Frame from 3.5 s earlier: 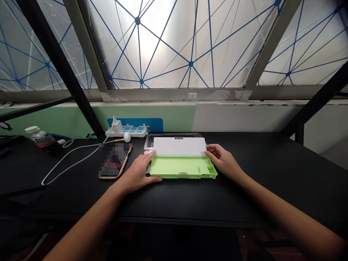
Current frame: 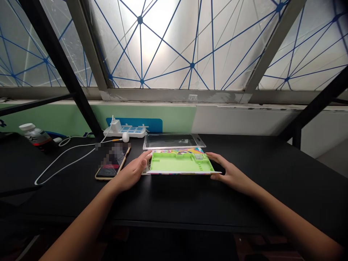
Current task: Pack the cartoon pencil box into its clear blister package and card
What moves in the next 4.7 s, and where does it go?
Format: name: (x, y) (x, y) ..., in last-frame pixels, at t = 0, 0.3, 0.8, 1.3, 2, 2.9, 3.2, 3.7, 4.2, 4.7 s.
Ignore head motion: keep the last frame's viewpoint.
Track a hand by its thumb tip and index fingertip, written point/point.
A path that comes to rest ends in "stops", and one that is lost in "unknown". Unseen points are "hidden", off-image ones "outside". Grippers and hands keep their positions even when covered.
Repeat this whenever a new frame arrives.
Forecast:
green cartoon pencil box: (182, 162) (182, 161) (178, 145) (174, 141) (173, 142) (167, 142) (168, 146) (168, 152) (170, 153) (170, 153)
printed cartoon backing card: (175, 151) (175, 151) (175, 151) (175, 151) (175, 159) (186, 176) (199, 168) (214, 158) (220, 157) (221, 157)
left hand: (148, 158)/(155, 154) (148, 158)/(151, 148) (156, 149)/(148, 131) (159, 146)/(157, 136) (161, 147)/(162, 139) (162, 145)/(163, 144) (163, 142)/(160, 149) (162, 142)/(157, 151) (165, 151)/(165, 147) (166, 152)/(165, 148)
right hand: (209, 174)/(205, 153) (208, 172)/(206, 154) (202, 156)/(203, 138) (189, 144)/(189, 134) (173, 187)/(163, 160) (177, 164)/(182, 162) (190, 152)/(194, 154) (199, 147)/(200, 150) (202, 147)/(206, 150) (201, 146)/(205, 149)

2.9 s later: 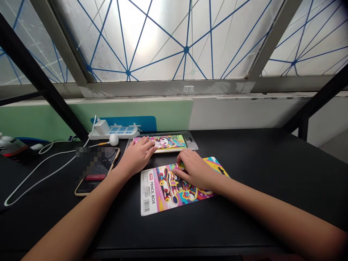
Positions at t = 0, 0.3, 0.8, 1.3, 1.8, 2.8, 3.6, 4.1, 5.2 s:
green cartoon pencil box: (160, 144) (161, 149) (161, 157) (164, 157) (165, 157) (177, 164) hidden hidden (171, 144)
clear plastic blister tray: (163, 144) (161, 149) (162, 157) (169, 156) (171, 155) (162, 161) hidden hidden (167, 141)
printed cartoon backing card: (184, 185) (199, 173) (215, 160) (223, 158) (223, 158) (220, 167) (182, 158) (184, 160) (174, 149)
left hand: (155, 147)/(156, 145) (155, 145)/(153, 152) (154, 145)/(149, 156) (158, 155)/(158, 149) (159, 156)/(159, 151) (149, 142)/(159, 138) (150, 148)/(145, 138) (146, 144)/(142, 138) (128, 131)/(132, 147)
right hand: (173, 170)/(179, 167) (188, 155)/(193, 156) (198, 147)/(199, 150) (202, 147)/(206, 150) (200, 146)/(205, 148) (201, 156)/(197, 147) (191, 144)/(194, 143) (201, 146)/(204, 148) (200, 152)/(211, 149)

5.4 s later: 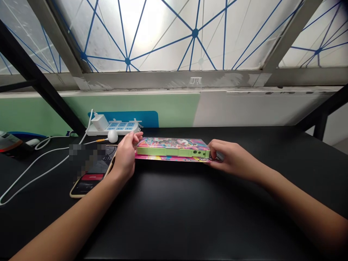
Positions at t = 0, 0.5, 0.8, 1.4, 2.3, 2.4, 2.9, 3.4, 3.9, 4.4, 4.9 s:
green cartoon pencil box: (173, 148) (178, 148) (176, 148) (178, 150) (181, 147) (179, 150) (176, 155) (169, 154) (162, 153) (156, 152) (142, 150)
clear plastic blister tray: (174, 147) (178, 149) (177, 148) (179, 150) (181, 150) (180, 153) (177, 156) (168, 155) (161, 153) (153, 152) (140, 150)
printed cartoon backing card: (174, 158) (179, 162) (180, 162) (180, 164) (182, 139) (179, 144) (180, 146) (180, 152) (203, 155) (211, 155) (195, 152)
left hand: (133, 129)/(136, 142) (154, 143)/(155, 143) (160, 147)/(152, 136) (162, 158)/(156, 136) (130, 129)/(151, 131) (134, 129)/(155, 136) (152, 144)/(157, 141) (144, 146)/(146, 140) (161, 150)/(161, 143) (146, 146)/(149, 138) (129, 143)/(132, 135)
right hand: (209, 161)/(218, 160) (205, 163)/(204, 149) (204, 151)/(204, 142) (202, 162)/(201, 140) (210, 151)/(214, 134) (209, 154)/(211, 142) (207, 158)/(202, 150) (196, 169)/(187, 152) (180, 181)/(174, 157) (192, 173)/(183, 154) (200, 168)/(190, 153)

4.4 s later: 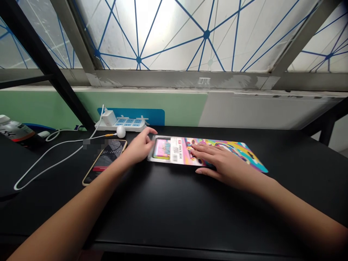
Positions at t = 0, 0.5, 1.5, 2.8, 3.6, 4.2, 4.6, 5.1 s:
green cartoon pencil box: (163, 149) (149, 146) (169, 146) (181, 141) (181, 142) (183, 142) (182, 141) (177, 139)
clear plastic blister tray: (160, 149) (150, 147) (166, 147) (185, 142) stops
printed cartoon backing card: (216, 154) (212, 152) (227, 152) (194, 178) (192, 184) (194, 192) stops
left hand: (154, 142)/(156, 135) (137, 139)/(140, 131) (177, 150)/(173, 140) (175, 141)/(176, 133) (174, 141)/(175, 134) (175, 141)/(176, 135) (175, 141)/(175, 134) (167, 138)/(162, 127)
right hand: (198, 169)/(190, 152) (205, 165)/(196, 151) (215, 159)/(201, 150) (166, 182)/(155, 167) (174, 173)/(169, 175) (192, 145)/(192, 137) (191, 145)/(192, 135) (191, 144)/(195, 133)

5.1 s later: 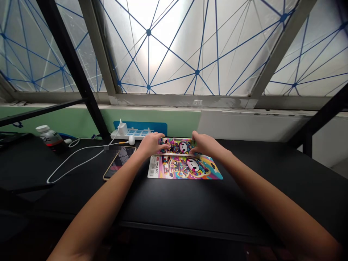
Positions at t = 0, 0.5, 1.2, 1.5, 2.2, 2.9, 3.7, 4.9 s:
green cartoon pencil box: (177, 146) (184, 169) (182, 170) (184, 169) (193, 174) (189, 168) (181, 169) (184, 166)
left hand: (169, 145)/(165, 137) (164, 176)/(175, 168) (163, 181)/(159, 154) (163, 183)/(157, 151) (168, 171)/(155, 149) (164, 164)/(161, 160) (159, 160)/(160, 157) (163, 177)/(163, 149)
right hand: (189, 151)/(191, 142) (208, 179)/(199, 172) (200, 181)/(198, 166) (202, 172)/(200, 165) (215, 163)/(210, 152) (209, 175)/(202, 163) (185, 167)/(184, 162) (184, 160)/(178, 158)

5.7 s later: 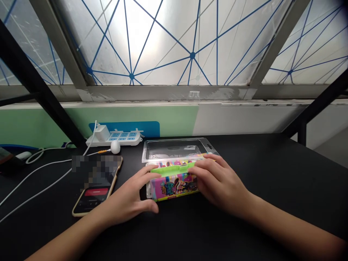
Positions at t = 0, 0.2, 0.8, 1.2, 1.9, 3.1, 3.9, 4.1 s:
green cartoon pencil box: (185, 180) (185, 180) (189, 180) (188, 179) (187, 159) (177, 151) (164, 151) (164, 151)
clear plastic blister tray: (178, 149) (178, 149) (178, 149) (178, 149) (178, 149) (180, 151) (166, 151) (167, 151)
printed cartoon backing card: (182, 162) (182, 162) (182, 162) (182, 162) (182, 162) (190, 176) (195, 183) (196, 182)
left hand: (160, 203)/(163, 176) (145, 184)/(158, 170) (154, 188)/(155, 164) (139, 179)/(151, 157) (165, 169)/(151, 141) (175, 167)/(171, 147) (171, 163)/(162, 146) (170, 162)/(162, 146)
right hand: (198, 177)/(186, 174) (209, 216)/(199, 218) (230, 207)/(211, 167) (225, 176)/(218, 167) (217, 167)/(216, 146) (196, 202)/(182, 184) (190, 178)/(191, 168) (191, 176)/(192, 166)

